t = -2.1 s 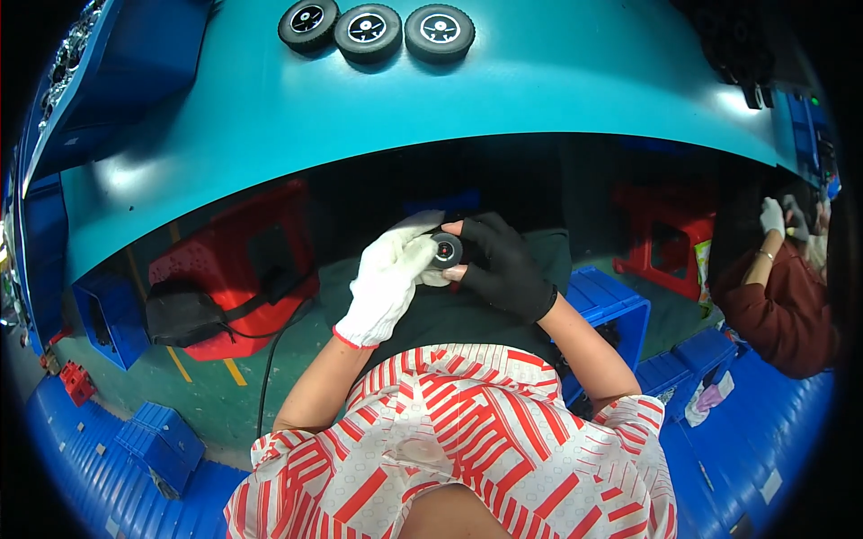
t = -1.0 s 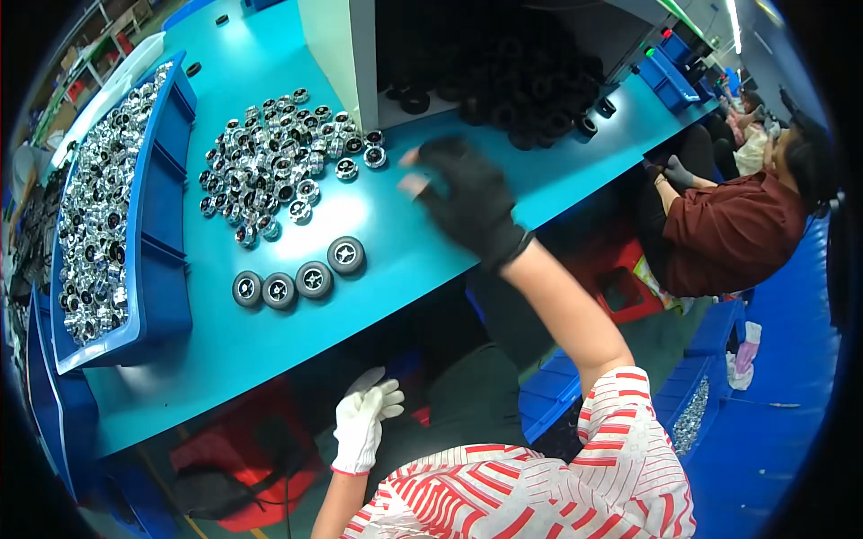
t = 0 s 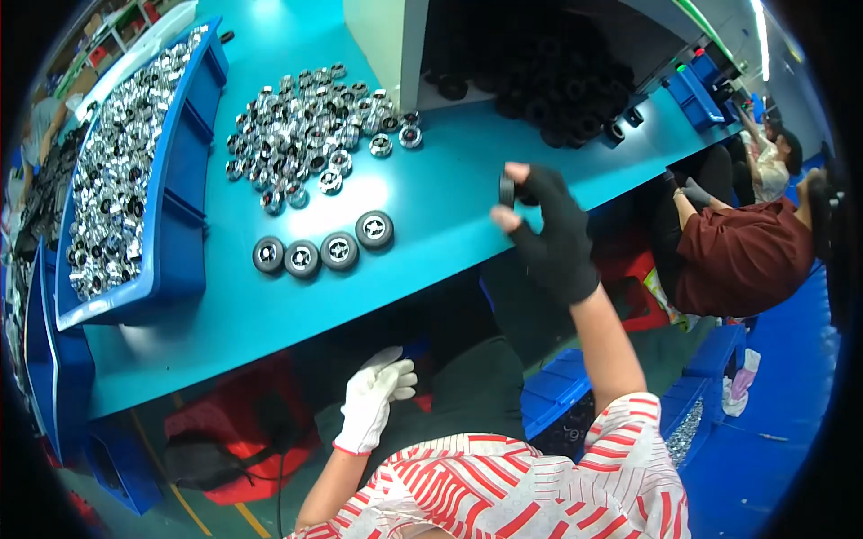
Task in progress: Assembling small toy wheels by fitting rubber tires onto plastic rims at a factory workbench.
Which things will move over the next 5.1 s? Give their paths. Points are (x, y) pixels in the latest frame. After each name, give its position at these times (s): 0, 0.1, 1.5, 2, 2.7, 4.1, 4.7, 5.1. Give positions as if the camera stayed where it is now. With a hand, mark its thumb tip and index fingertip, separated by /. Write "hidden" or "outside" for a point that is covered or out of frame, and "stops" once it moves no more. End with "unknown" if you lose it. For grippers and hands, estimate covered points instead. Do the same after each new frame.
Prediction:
black rubber tire: (510, 190) (520, 141) (482, 164) (425, 359) (407, 364) (410, 367) (416, 368) (405, 365)
left hand: (396, 367)/(396, 351) (396, 366)/(396, 349) (403, 366)/(402, 351) (413, 369)/(407, 341) (407, 376)/(399, 346) (405, 380)/(403, 341) (408, 381)/(408, 354) (386, 357)/(402, 341)
right hand: (502, 215)/(512, 173) (514, 160)/(524, 127) (483, 178)/(481, 143) (434, 379)/(422, 337) (419, 381)/(401, 348) (427, 381)/(414, 348) (429, 377)/(428, 363) (436, 167)/(440, 144)

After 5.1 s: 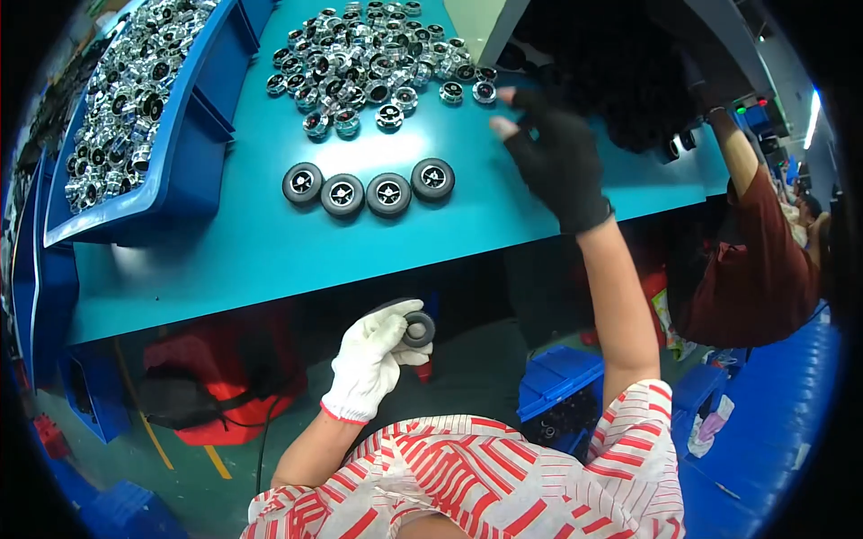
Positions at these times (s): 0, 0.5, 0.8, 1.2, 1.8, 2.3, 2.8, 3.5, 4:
chrome plastic rim: (484, 93) (505, 110) (508, 105) (502, 113) (429, 330) (421, 339) (419, 336) (418, 332) (412, 337)
left hand: (399, 317)/(417, 303) (389, 315)/(410, 302) (394, 323)/(412, 301) (396, 325)/(413, 304) (412, 333)/(415, 309) (425, 348)/(406, 312) (422, 346)/(407, 321) (423, 331)/(421, 315) (426, 343)/(413, 322)
right hand: (500, 126)/(508, 103) (513, 111)/(514, 98) (518, 103)/(510, 87) (510, 118)/(510, 97) (439, 345)/(435, 319) (433, 345)/(425, 316) (430, 341)/(420, 323) (418, 344)/(425, 311) (422, 345)/(416, 319)

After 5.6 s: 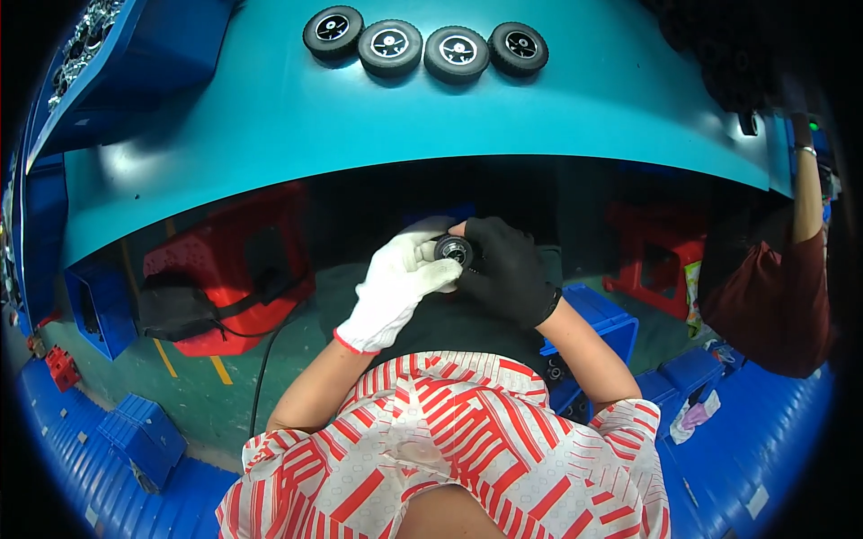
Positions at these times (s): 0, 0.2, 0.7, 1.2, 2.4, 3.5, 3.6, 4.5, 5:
chrome plastic rim: (454, 253) (448, 259) (444, 262) hidden (449, 255) (437, 254) (438, 255) (446, 261) (465, 260)
left hand: (459, 261)/(459, 234) (456, 267)/(446, 233) (447, 273)/(440, 234) (452, 266)/(442, 238) (448, 259)/(450, 249) (434, 249)/(444, 238) (437, 249)/(444, 237) (429, 250)/(443, 232) (450, 292)/(432, 225)
right hand: (450, 283)/(446, 236) (451, 275)/(450, 236) (448, 285)/(447, 249) (450, 277)/(454, 250) (450, 282)/(448, 236) (454, 273)/(450, 239) (454, 272)/(450, 238) (453, 285)/(446, 235) (494, 254)/(436, 249)

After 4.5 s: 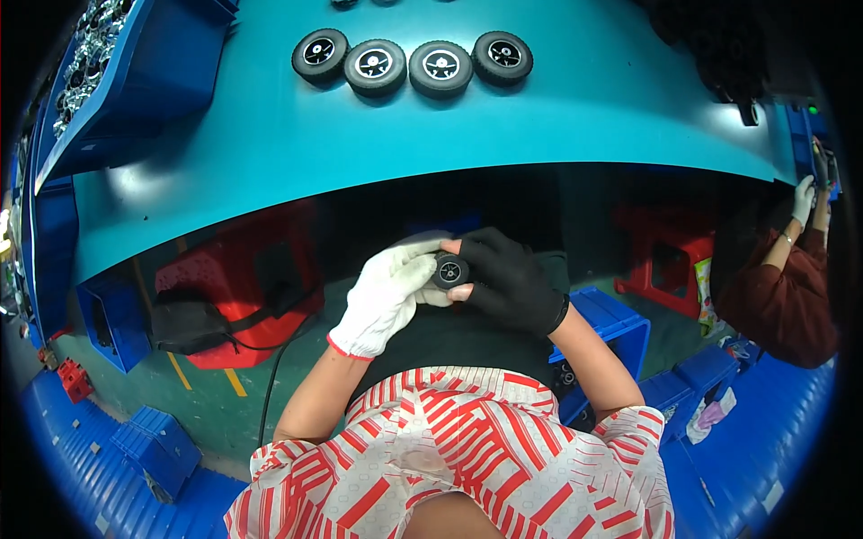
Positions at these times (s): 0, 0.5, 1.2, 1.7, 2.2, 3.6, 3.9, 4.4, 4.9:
toy wheel with black tire and chrome rim: (375, 66) (375, 66) (375, 66) (375, 66) (375, 66) (404, 136) hidden hidden hidden
black rubber tire: (450, 271) (468, 270) (458, 274) (451, 264) (451, 272) hidden hidden hidden hidden
chrome plastic rim: (450, 271) (468, 270) (458, 274) (451, 264) (451, 272) hidden hidden hidden hidden
left hand: (432, 261)/(447, 242) (454, 302)/(434, 237) (460, 299)/(450, 242) (456, 290)/(442, 241) (438, 269)/(435, 244) (414, 174)/(418, 97) (457, 266)/(475, 219) (443, 224)/(446, 187) (474, 267)/(475, 233)
right hand: (458, 295)/(449, 246) (496, 263)/(440, 260) (479, 261)/(438, 264) (474, 254)/(451, 254) (464, 273)/(453, 249) (454, 154)/(447, 86) (490, 259)/(490, 213) (488, 248)/(483, 213) outside

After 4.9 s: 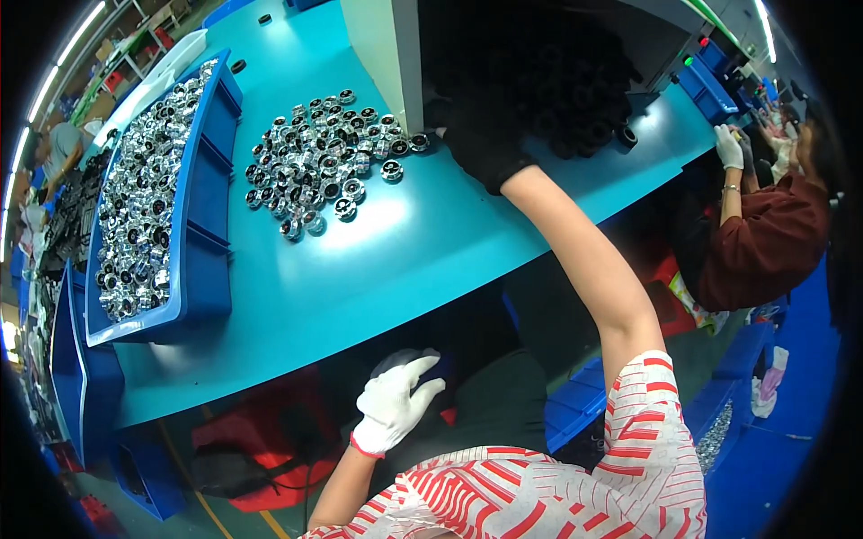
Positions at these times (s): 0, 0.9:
black rubber tire: (437, 113) (417, 389)
left hand: (438, 385)/(432, 361) (432, 403)/(405, 362)
right hand: (440, 133)/(442, 115) (431, 386)/(418, 383)

